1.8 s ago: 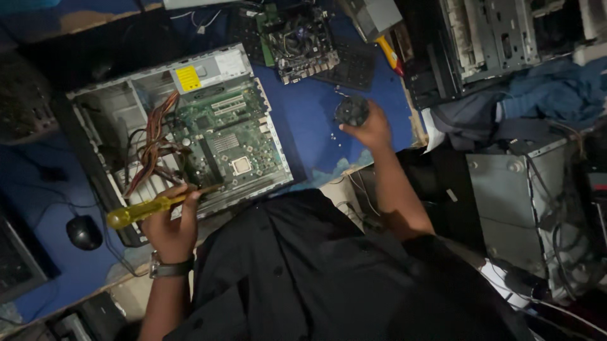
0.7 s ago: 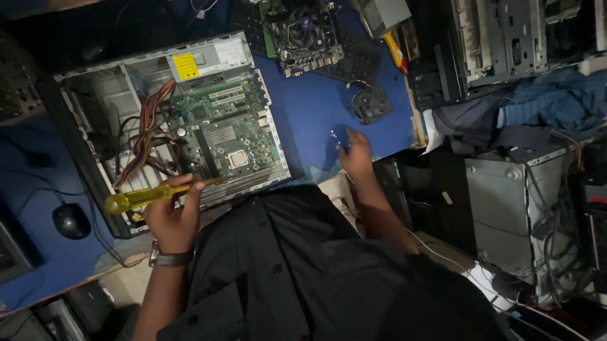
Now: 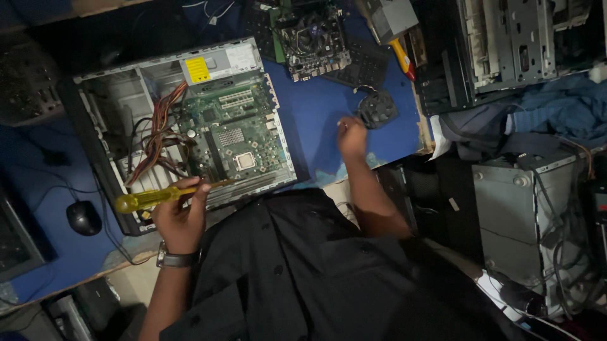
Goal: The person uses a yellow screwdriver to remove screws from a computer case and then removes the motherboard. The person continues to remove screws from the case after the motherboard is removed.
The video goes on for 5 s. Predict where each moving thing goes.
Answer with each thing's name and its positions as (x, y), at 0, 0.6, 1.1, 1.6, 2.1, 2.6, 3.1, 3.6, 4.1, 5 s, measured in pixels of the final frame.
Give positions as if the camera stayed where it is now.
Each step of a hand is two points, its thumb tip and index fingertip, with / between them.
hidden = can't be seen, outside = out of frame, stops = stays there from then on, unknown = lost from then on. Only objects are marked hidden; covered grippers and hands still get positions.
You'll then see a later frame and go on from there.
yellow screwdriver: (173, 193) (177, 174) (199, 82) (173, 90) (146, 101) (150, 110) (273, 123) (287, 149) (278, 154) (279, 152)
bundle of colored power cables: (156, 133) (156, 133) (156, 133) (156, 133) (158, 126) (159, 118) (161, 111) (163, 108) (144, 122) (143, 119)
left hand: (205, 186)/(196, 180) (206, 172)/(201, 162) (202, 102)/(197, 88) (176, 108)/(171, 92) (149, 120)/(142, 97) (153, 125)/(150, 116) (181, 139)/(171, 128) (163, 133)/(159, 115) (154, 135)/(155, 116) (146, 149)/(141, 143)
right hand: (342, 123)/(341, 121) (306, 119)/(305, 110) (178, 100)/(157, 66) (156, 109)/(136, 80) (130, 120)/(102, 94) (130, 129)/(109, 105) (285, 131)/(285, 111) (298, 154)/(298, 137) (289, 158)/(287, 143) (290, 159)/(288, 143)

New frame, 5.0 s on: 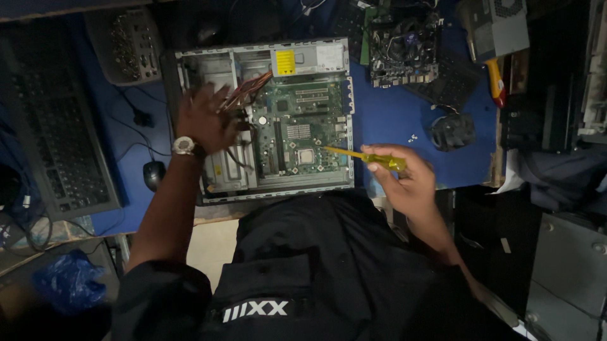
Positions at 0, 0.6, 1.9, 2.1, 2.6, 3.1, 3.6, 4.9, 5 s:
yellow screwdriver: (362, 155) (348, 144) (266, 115) (266, 116) (265, 116) (266, 117) (254, 113) (265, 109) (269, 107)
bundle of colored power cables: (239, 97) (235, 97) (206, 129) stops
left hand: (233, 124)/(230, 117) (231, 123)/(234, 114) (263, 124)/(265, 120) (263, 125)/(263, 122) (263, 126)/(264, 122) (262, 126)/(264, 121) (263, 121)/(260, 114) (273, 114)/(273, 106) (276, 112)/(275, 108)
right hand: (372, 164)/(375, 149) (361, 151)/(367, 136) (252, 130)/(242, 104) (253, 130)/(243, 105) (251, 131)/(241, 106) (252, 132)/(242, 106) (242, 126)/(234, 117) (261, 119)/(240, 96) (264, 120)/(270, 99)

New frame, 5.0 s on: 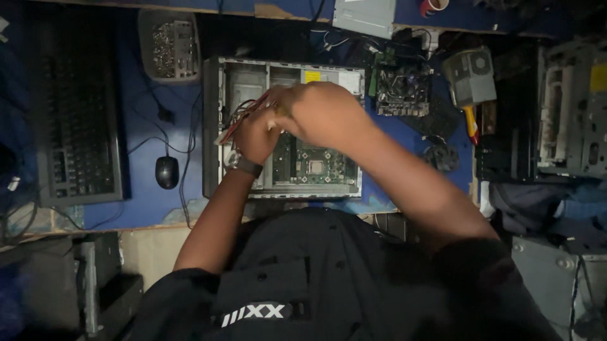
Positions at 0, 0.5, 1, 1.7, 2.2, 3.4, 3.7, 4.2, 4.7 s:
yellow screwdriver: (280, 111) (284, 107) (282, 105) (271, 114) (263, 121) (200, 171) (193, 175) (208, 160) (210, 166)
left hand: (282, 118)/(281, 114) (283, 119)/(283, 112) (285, 119)/(282, 115) (282, 125)/(282, 119) (280, 128)/(273, 121) (237, 169)/(233, 158) (216, 177)/(211, 165) (225, 169)/(218, 163) (217, 183)/(211, 171)
right hand: (279, 118)/(285, 101) (288, 119)/(292, 107) (288, 115)/(288, 102) (292, 121)/(268, 106) (337, 157)/(335, 138) (388, 176)/(390, 176) (388, 173)/(390, 172) (427, 189)/(430, 190) (426, 179)/(426, 178)

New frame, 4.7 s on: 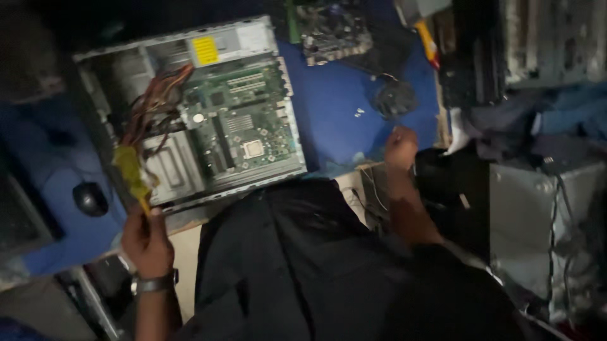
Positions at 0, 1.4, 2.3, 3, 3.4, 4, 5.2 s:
yellow screwdriver: (140, 192) (158, 185) (163, 183) (164, 182) (168, 168) (190, 198) (160, 248)
green motherboard: (241, 119) (230, 131) (237, 135) (285, 154) (338, 151) (254, 155) (3, 188)
left hand: (156, 210)/(145, 197) (170, 202)/(163, 193) (173, 200)/(168, 190) (175, 200)/(170, 191) (181, 187)/(178, 180) (195, 207)/(193, 203) (162, 256)/(162, 249)
right hand: (396, 130)/(396, 128) (249, 141)/(240, 118) (242, 145)/(233, 124) (291, 158)/(286, 133) (337, 150)/(348, 125) (288, 143)/(296, 120) (56, 173)/(41, 157)

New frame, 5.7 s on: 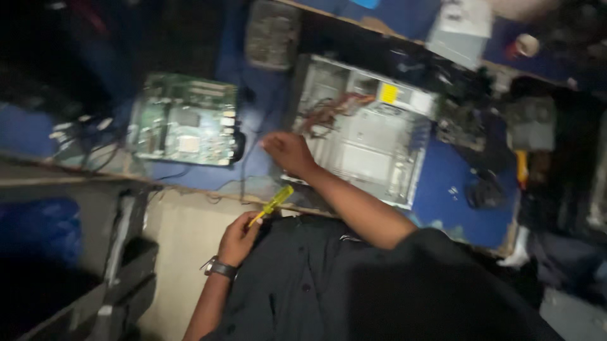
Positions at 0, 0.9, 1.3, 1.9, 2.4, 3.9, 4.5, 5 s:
yellow screwdriver: (264, 212) (398, 205) (427, 203) (403, 116) (378, 110) (381, 196) (374, 239) (379, 240)
open computer case: (360, 133) (358, 138) (321, 129) (316, 150) (305, 147) (288, 133) (289, 138) (289, 138)
left hand: (260, 222)/(261, 216) (385, 207)/(392, 199) (348, 203)/(351, 197) (333, 235)/(326, 220) (291, 202)/(283, 198) (273, 187)/(262, 172) (370, 208)/(369, 206) (370, 205)/(368, 204)
right hand: (266, 147)/(269, 146) (401, 230)/(407, 240) (413, 233)/(409, 247) (390, 162)/(408, 146) (384, 155)/(405, 128) (381, 237)/(383, 226) (386, 280)/(382, 268) (396, 280)/(388, 266)

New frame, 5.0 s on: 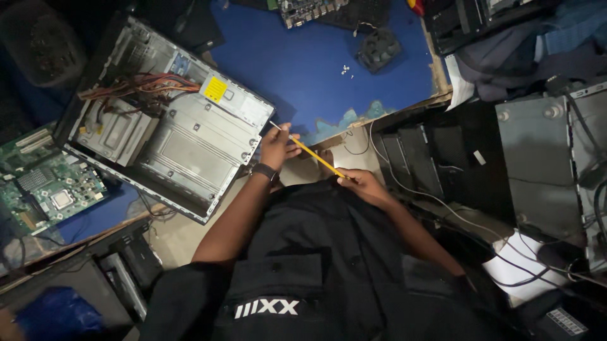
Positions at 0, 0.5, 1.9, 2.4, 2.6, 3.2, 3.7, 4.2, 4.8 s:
left hand: (285, 126)/(290, 125) (283, 126)/(288, 125) (281, 127)/(288, 125) (280, 128)/(289, 124) (288, 130)/(291, 133) (299, 143)/(286, 145) (297, 155)/(292, 147) (299, 153)/(293, 151) (298, 153)/(293, 152)
right hand: (340, 181)/(332, 171) (338, 180)/(332, 169) (339, 180)/(334, 170) (351, 170)/(345, 183) (351, 171)/(346, 182) (349, 171)/(348, 173) (341, 174)/(351, 170) (350, 170)/(352, 170) (350, 175)/(354, 168)

